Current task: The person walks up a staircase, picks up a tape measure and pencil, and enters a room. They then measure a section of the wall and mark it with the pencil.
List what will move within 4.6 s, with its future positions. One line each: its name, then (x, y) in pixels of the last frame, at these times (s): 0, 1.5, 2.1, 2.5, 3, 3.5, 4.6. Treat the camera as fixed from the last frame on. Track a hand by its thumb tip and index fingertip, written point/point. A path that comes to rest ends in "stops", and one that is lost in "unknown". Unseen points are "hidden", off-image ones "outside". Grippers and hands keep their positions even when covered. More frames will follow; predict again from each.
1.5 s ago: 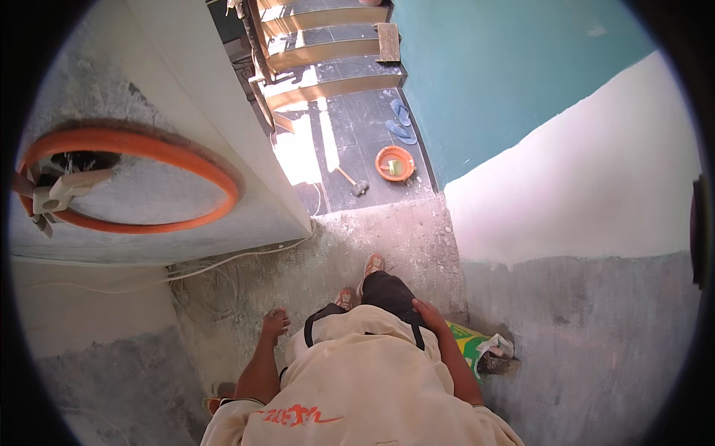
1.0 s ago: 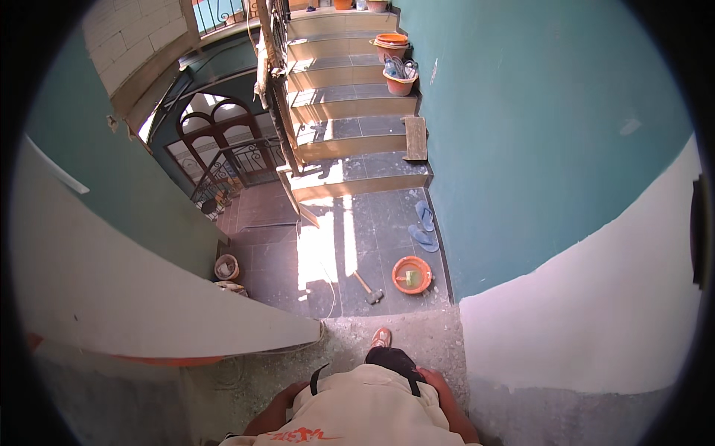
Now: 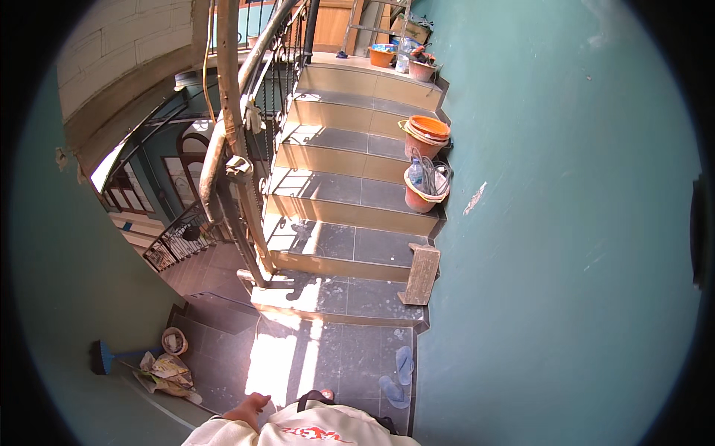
left hand: (271, 395)/(265, 402) (355, 171)/(344, 197) (346, 160)/(338, 175) (369, 102)/(356, 107) (403, 39)/(399, 43) (456, 53)/(457, 57) (459, 57)/(458, 59)
right hand: (390, 422)/(394, 419) (405, 194)/(411, 207) (409, 138)/(417, 141) (416, 136)/(419, 141) (415, 118)/(416, 124) (434, 79)/(432, 87) (415, 71)/(412, 75)

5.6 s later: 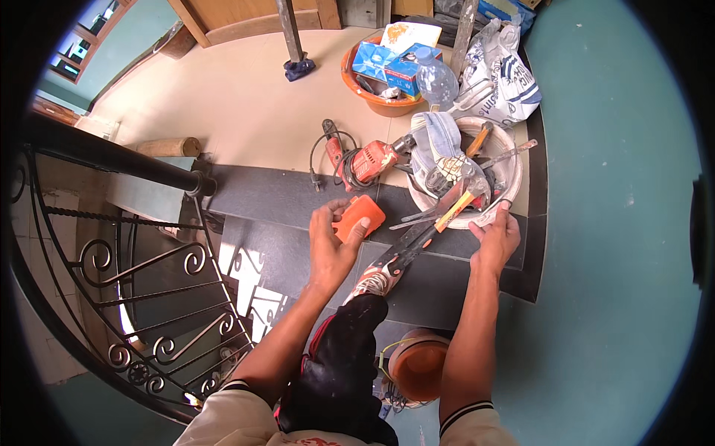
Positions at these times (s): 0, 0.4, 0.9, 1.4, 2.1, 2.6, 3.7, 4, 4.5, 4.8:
grey and orange tape measure: (445, 178) (445, 178) (445, 178) (537, 208) (641, 229) (563, 394) (569, 385) (564, 379) (567, 385) (562, 404)
red electric drill with mixing paddle: (366, 161) (369, 153) (380, 152) stops
light blue denim cap: (436, 145) (436, 145) (436, 145) (436, 145) (436, 145) (436, 145) (613, 110) (595, 110) (571, 114) (491, 121)
pale pink tool bucket: (467, 173) (490, 174) (503, 208) stops
left hand: (382, 233)/(360, 208) (389, 175)/(372, 132) (386, 168)/(375, 138) (512, 218)/(515, 212) (508, 283)/(504, 288) (555, 358)/(557, 361) (572, 353)/(581, 366) (569, 350)/(578, 363) (574, 352)/(579, 369) (573, 349)/(580, 369)
right hand: (504, 203)/(490, 209) (537, 197)/(526, 204) (540, 243)/(528, 246) (515, 191)/(515, 181) (592, 211)/(574, 194) (548, 261)/(549, 252) (636, 143)/(637, 137) (622, 134)/(623, 127) (599, 116)/(606, 104) (519, 108)/(521, 85)

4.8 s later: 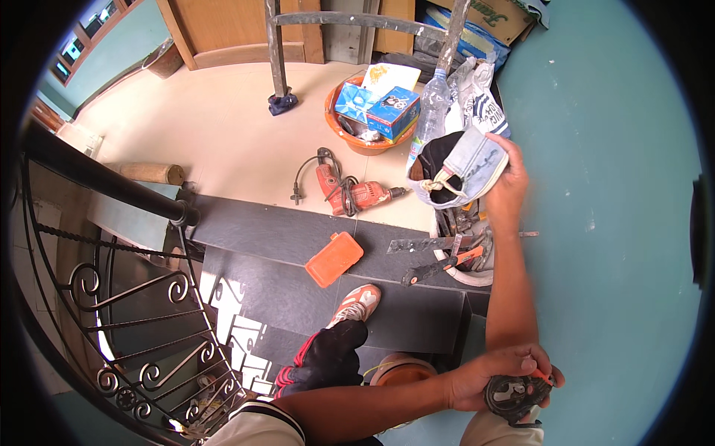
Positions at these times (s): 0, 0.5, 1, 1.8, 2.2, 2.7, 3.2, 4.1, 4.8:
grey and orange tape measure: (517, 395) (511, 397) (505, 410) (512, 412) (515, 407) (515, 408) (517, 414) (512, 407) (470, 405)
wooden pencil: hidden hidden hidden hidden hidden hidden hidden (374, 249) (380, 419)
orange plastic case: (334, 259) (334, 259) (334, 259) (334, 259) (334, 259) (334, 259) (334, 259) (343, 260) (410, 249)
light blue denim cap: (458, 168) (362, 203) stops
hammer with orange and black handle: (447, 263) (447, 263) (467, 252) (518, 246) (506, 230) (516, 219) stops
metal square ruler: (425, 244) (425, 244) (420, 245) (530, 232) (521, 213) (497, 183) (455, 190) stops
left hand: (533, 358)/(544, 373) (535, 368)/(542, 379) (537, 381)/(542, 388) (543, 378)/(549, 385) (544, 372)/(549, 381) (539, 372)/(547, 382) (539, 385)/(542, 390) (518, 383)/(531, 389) (478, 400)/(495, 400)
right hand: (484, 156)/(486, 136) (473, 262)/(477, 240) (415, 260)/(442, 231) (534, 219)/(540, 217) (505, 215)/(525, 215) (476, 234)/(482, 231) (482, 229)/(487, 229) (370, 245)/(374, 246) (380, 392)/(380, 391)

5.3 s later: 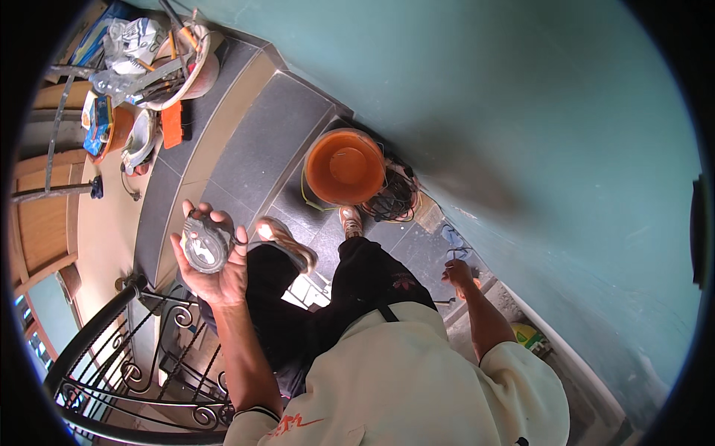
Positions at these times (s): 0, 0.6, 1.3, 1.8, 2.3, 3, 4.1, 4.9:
grey and orange tape measure: (207, 243) (358, 233) (384, 331) (448, 341) (475, 348) (507, 352) (500, 387) (471, 410)
wooden pencil: (454, 260) (428, 309) (441, 328) (449, 339) (471, 355) (499, 360) (478, 399) (462, 403)
left hand: (172, 235)/(188, 200) (344, 211)/(373, 203) (391, 321)/(396, 317) (443, 345)/(463, 336) (470, 350)/(485, 342) (505, 355)/(510, 349) (498, 389)/(499, 387) (473, 409)/(468, 411)
right hand: (443, 267)/(441, 268) (426, 307)/(420, 313) (424, 340)/(420, 337) (451, 344)/(442, 332) (475, 353)/(472, 348) (503, 358)/(502, 355) (480, 399)/(478, 397) (466, 403)/(463, 401)

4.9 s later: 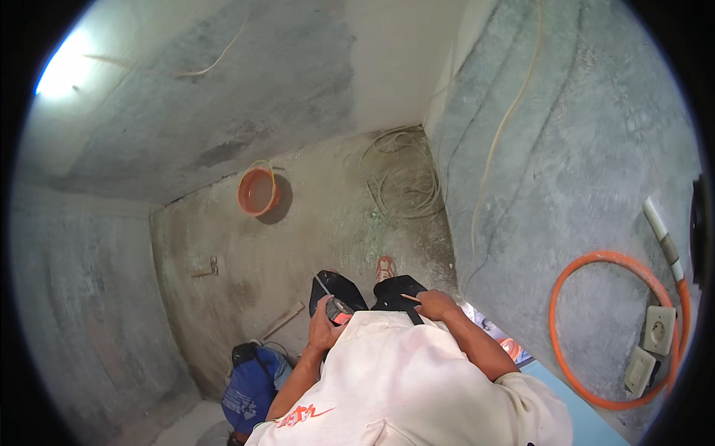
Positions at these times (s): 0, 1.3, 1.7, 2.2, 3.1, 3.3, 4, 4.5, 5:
grey and orange tape measure: (337, 312) (292, 211) (363, 137) (358, 107) (368, 105) (369, 104) (371, 102) (362, 97) (361, 98)
wooden pencil: (410, 298) (382, 248) (393, 161) hidden hidden hidden hidden hidden hidden
coiled translucent hose: (402, 176) (402, 176) (402, 176) (402, 166) (406, 177) (414, 191) stops
left hand: (353, 323)/(331, 299) (301, 213)/(299, 206) (371, 146)/(359, 132) (358, 110)/(361, 100) (369, 106)/(371, 94) (370, 104)/(375, 95) (366, 101)/(373, 98) (356, 95)/(365, 90) (358, 97)/(366, 92)
right hand: (415, 313)/(421, 306) (377, 254)/(377, 267) (391, 163)/(393, 165) (395, 147)/(398, 145) (405, 158)/(406, 152) (416, 175)/(419, 168) (394, 137)/(395, 134) (407, 137)/(410, 131) (383, 143)/(383, 139)

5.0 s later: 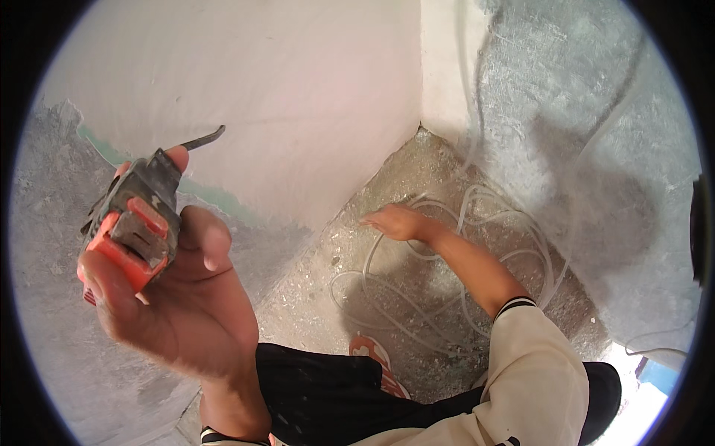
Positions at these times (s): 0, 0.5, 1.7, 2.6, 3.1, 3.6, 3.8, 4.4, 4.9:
grey and orange tape measure: (132, 225) (194, 185) (416, 165) (246, 112) (265, 121) (280, 128) (280, 126) (280, 128) (270, 125)
wooden pencil: hidden hidden (539, 224) (550, 209) (531, 206) (527, 206) (525, 205) stops
left hand: (91, 247)/(146, 152) (204, 242)/(177, 92) (479, 238)/(428, 113) (264, 95)/(272, 74) (269, 103)/(275, 83) (291, 106)/(282, 85) (290, 108)/(284, 86) (286, 110)/(275, 88) (277, 115)/(273, 91)
right hand: (392, 217)/(386, 209) (323, 309)/(318, 303) (472, 238)/(467, 217) (498, 269)/(515, 240) (487, 257)/(497, 232) (483, 254)/(492, 239) (484, 253)/(488, 233) (484, 248)/(488, 238) (479, 245)/(484, 236)

